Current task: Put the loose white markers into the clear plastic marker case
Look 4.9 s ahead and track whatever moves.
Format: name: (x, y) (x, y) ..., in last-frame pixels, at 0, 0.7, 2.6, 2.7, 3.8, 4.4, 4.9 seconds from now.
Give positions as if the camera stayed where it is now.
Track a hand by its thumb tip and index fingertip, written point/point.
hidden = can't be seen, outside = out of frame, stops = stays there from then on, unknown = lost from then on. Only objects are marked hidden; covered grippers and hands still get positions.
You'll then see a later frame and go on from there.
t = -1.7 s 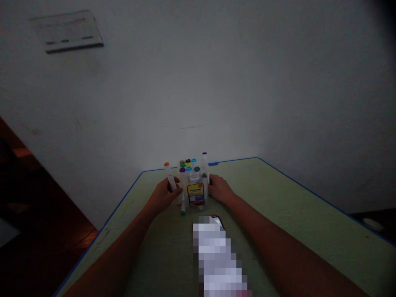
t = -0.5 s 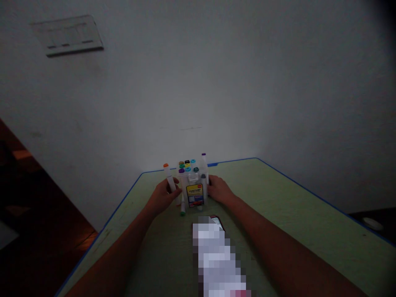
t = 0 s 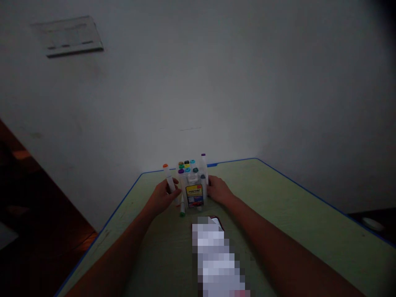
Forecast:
white marker with orange caps: (172, 186) (172, 186) (169, 190) (170, 190) (171, 190) (170, 189) (165, 175)
white marker with purple caps: (204, 170) (204, 170) (196, 168) (195, 168) (184, 149) (189, 174) (190, 171)
left hand: (180, 190)/(178, 186) (179, 190)/(178, 186) (174, 183)/(173, 189) (174, 183)/(174, 189) (174, 184)/(174, 189) (173, 183)/(173, 188) (173, 177)/(174, 177)

